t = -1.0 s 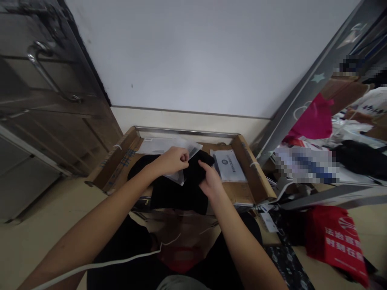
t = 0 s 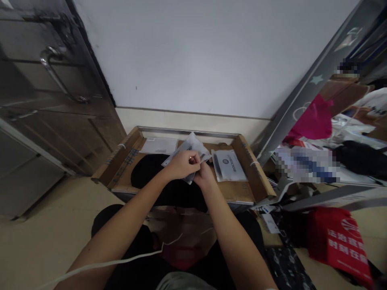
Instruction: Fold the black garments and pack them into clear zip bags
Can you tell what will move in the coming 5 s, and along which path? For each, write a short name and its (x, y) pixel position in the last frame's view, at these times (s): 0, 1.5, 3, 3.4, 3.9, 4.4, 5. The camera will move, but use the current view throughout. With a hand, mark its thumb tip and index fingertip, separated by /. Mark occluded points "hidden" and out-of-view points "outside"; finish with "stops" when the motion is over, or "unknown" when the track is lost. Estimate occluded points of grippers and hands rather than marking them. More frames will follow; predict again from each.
black garment: (192, 160) (185, 175) (181, 173) (176, 162) (182, 163) (186, 163) (186, 163)
clear zip bag with logo: (187, 155) (184, 172) (186, 170) (176, 160) (182, 159) (186, 161) (186, 161)
left hand: (199, 166)/(199, 166) (184, 175)/(182, 175) (170, 167)/(172, 169) (154, 152)/(154, 154) (157, 165)/(164, 165) (183, 155)/(188, 152) (184, 158)/(188, 152)
right hand: (191, 152)/(191, 154) (201, 160)/(207, 164) (180, 165)/(174, 167) (210, 155)/(205, 156) (203, 171)/(199, 172) (189, 155)/(188, 150) (187, 158)/(188, 152)

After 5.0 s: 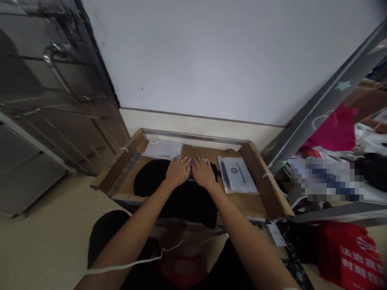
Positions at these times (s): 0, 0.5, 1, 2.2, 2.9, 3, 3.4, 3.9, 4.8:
black garment: (191, 171) (187, 170) (188, 170) (219, 177) (231, 175) (232, 175) hidden hidden hidden
clear zip bag with logo: (191, 169) (188, 169) (189, 169) (223, 177) (236, 176) (237, 176) (241, 176) stops
black garment: (189, 196) (189, 196) (189, 196) (189, 196) (189, 196) (189, 196) (189, 196) (189, 196) (185, 187)
left hand: (189, 165)/(193, 159) (174, 162)/(180, 159) (162, 160)/(162, 158) (166, 160)/(168, 159) (169, 160)/(171, 161) (169, 160)/(171, 161) (170, 160)/(173, 161) (173, 160)/(176, 162) (146, 169)/(145, 168)
right hand: (192, 166)/(193, 158) (192, 165)/(193, 158) (187, 159)/(190, 156) (230, 171)/(229, 160) (221, 177)/(222, 162) (223, 177)/(223, 162) (216, 174)/(216, 162) (199, 170)/(198, 164) (206, 166)/(206, 158)

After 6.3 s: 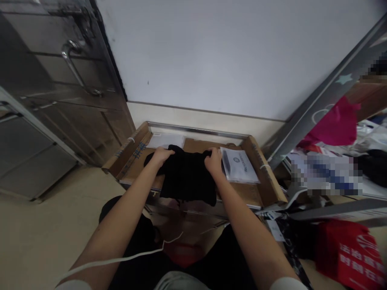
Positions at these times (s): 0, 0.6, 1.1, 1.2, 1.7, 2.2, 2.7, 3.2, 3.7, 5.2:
black garment: (188, 174) (190, 166) (190, 175) (190, 176) (188, 175) (185, 176) (187, 176) (191, 176) (194, 176) (201, 167)
right hand: (210, 157)/(207, 151) (218, 139)/(215, 137) (221, 167)/(217, 168) (221, 176)/(216, 179) (195, 168)/(193, 161) (192, 175)/(195, 163) (201, 170)/(196, 162) (210, 171)/(206, 164) (211, 171)/(206, 165) (208, 157)/(203, 157)

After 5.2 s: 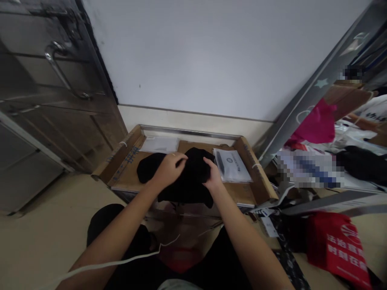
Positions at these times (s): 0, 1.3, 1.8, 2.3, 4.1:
black garment: (195, 169) (197, 170) (202, 173) hidden (201, 175)
clear zip bag with logo: (159, 144) (167, 144) (187, 162) (178, 158) (196, 155)
left hand: (183, 161)/(187, 160) (162, 144)/(163, 142) (186, 163)/(186, 163) (184, 165)/(186, 164) (187, 166)/(196, 161)
right hand: (202, 158)/(197, 158) (199, 169)/(197, 167) (208, 172)/(206, 168) unknown

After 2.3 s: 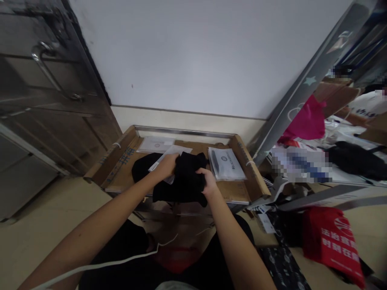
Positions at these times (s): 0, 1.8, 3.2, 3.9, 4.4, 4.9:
black garment: hidden (196, 174) hidden (183, 162) (177, 169) (180, 174)
clear zip bag with logo: (172, 158) (190, 154) (195, 157) (181, 164) (175, 170) (179, 173)
left hand: (179, 164)/(181, 164) (182, 166)/(191, 160) (191, 171)/(196, 173) (175, 152)/(181, 148) (167, 161)/(177, 164) (175, 165)/(176, 171)

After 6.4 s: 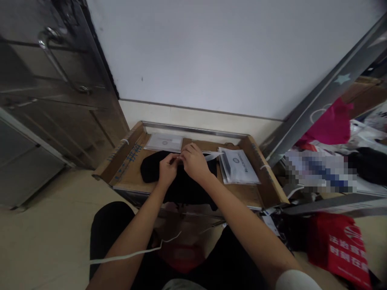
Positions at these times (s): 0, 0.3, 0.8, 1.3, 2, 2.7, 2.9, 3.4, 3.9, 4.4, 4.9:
black garment: hidden (187, 160) (186, 166) (189, 167) (190, 167) (187, 167) (188, 167) (192, 170) (203, 166) (239, 164) (242, 167)
clear zip bag with logo: (197, 159) (188, 157) (186, 165) (189, 166) (190, 166) (187, 166) (188, 166) (192, 170) (203, 167) (240, 164) (242, 166)
left hand: (181, 158)/(182, 158) (176, 155)/(177, 158) (165, 161)/(169, 164) (166, 159)/(169, 162) (183, 158)/(188, 155) (172, 161)/(172, 153) (170, 161)/(172, 154) (170, 161)/(171, 154) (166, 156)/(170, 154) (168, 157)/(169, 154) (168, 161)/(169, 154)
right hand: (182, 157)/(178, 158) (202, 158)/(198, 159) (204, 171)/(201, 169) (180, 163)/(180, 154) (186, 163)/(184, 155) (197, 161)/(199, 154) (201, 157)/(200, 153) (200, 162)/(201, 155) (218, 165)/(216, 163) (249, 169)/(249, 163) (251, 197)/(258, 196)

